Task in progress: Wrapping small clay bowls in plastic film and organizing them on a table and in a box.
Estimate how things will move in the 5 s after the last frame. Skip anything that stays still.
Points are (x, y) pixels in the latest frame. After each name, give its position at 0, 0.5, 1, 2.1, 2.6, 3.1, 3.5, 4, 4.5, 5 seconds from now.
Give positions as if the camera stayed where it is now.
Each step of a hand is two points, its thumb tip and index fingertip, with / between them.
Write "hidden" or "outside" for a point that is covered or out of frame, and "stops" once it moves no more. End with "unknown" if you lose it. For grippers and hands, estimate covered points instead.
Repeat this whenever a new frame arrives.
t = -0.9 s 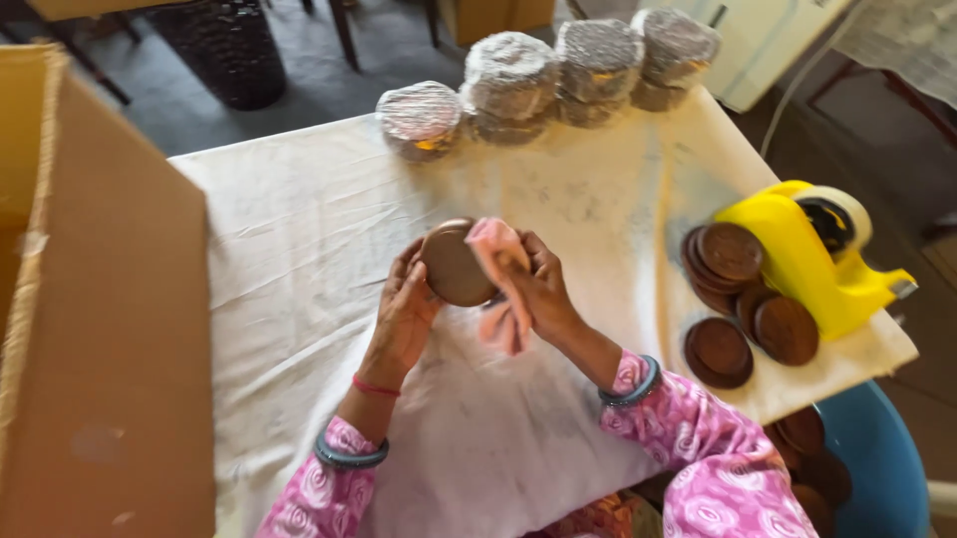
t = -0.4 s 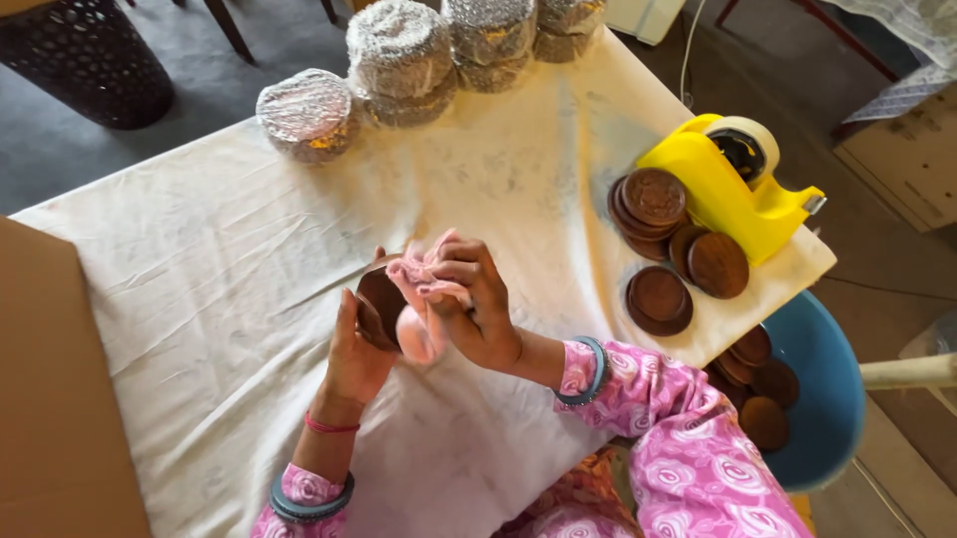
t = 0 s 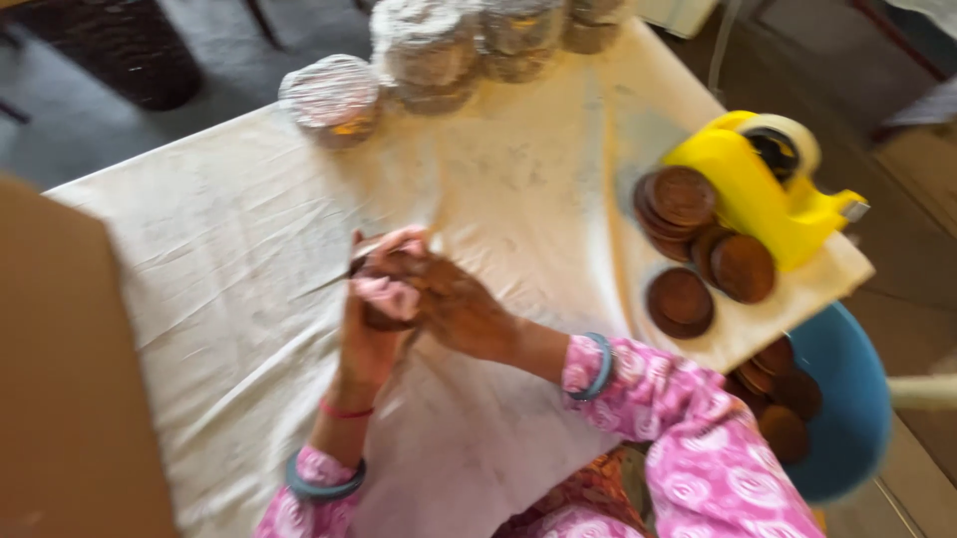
small brown bowl: (384, 287) (404, 289) (406, 293) (415, 281) (408, 280) (397, 301) (410, 305) (407, 288) (403, 280) (391, 273)
pink cloth: (393, 276) (371, 269) (409, 248) (425, 250) (431, 309) (397, 260) (390, 255) (418, 232) (427, 255) (445, 223)
left hand: (353, 277)/(389, 246) (367, 287)/(381, 236) (377, 297)/(385, 236) (399, 301)/(387, 235) (388, 293)/(384, 234) (349, 270)/(392, 240) (375, 275)/(412, 256) (383, 281)/(407, 246) (389, 277)/(387, 233) (346, 286)/(372, 231)
right hand: (402, 312)/(375, 284) (412, 305)/(388, 271) (423, 292)/(405, 265) (432, 280)/(420, 250) (424, 294)/(414, 267) (420, 294)/(404, 264) (410, 295)/(386, 265) (429, 265)/(414, 234) (425, 286)/(409, 281) (458, 244)/(434, 225)

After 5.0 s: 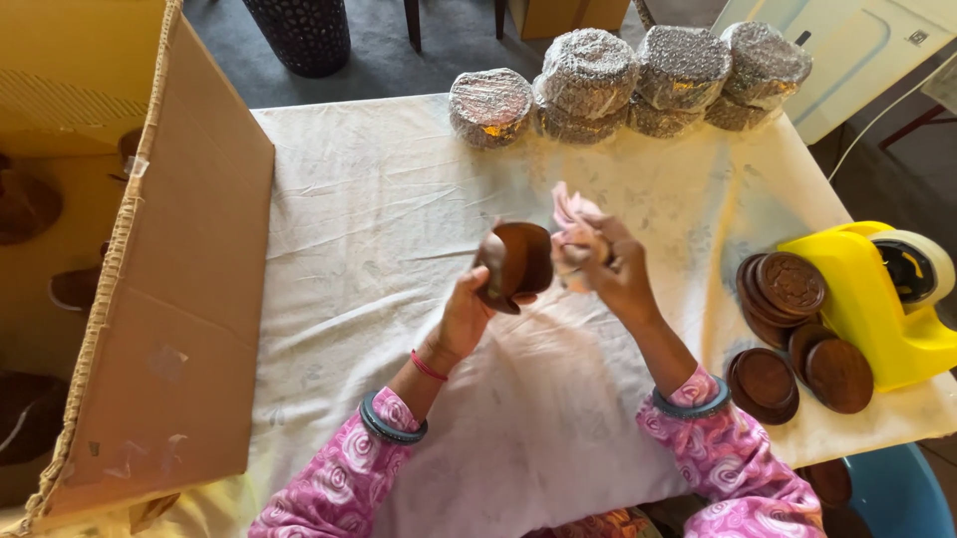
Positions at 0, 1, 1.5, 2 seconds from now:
pink cloth: (576, 236) (554, 268) (544, 282) (567, 246)
left hand: (479, 262)/(506, 225) (509, 268)/(512, 229) (485, 260)/(506, 225) (493, 262)/(506, 240)
right hand: (581, 259)/(566, 235) (535, 292)/(517, 262) (564, 300)/(544, 285) (556, 254)/(552, 242)

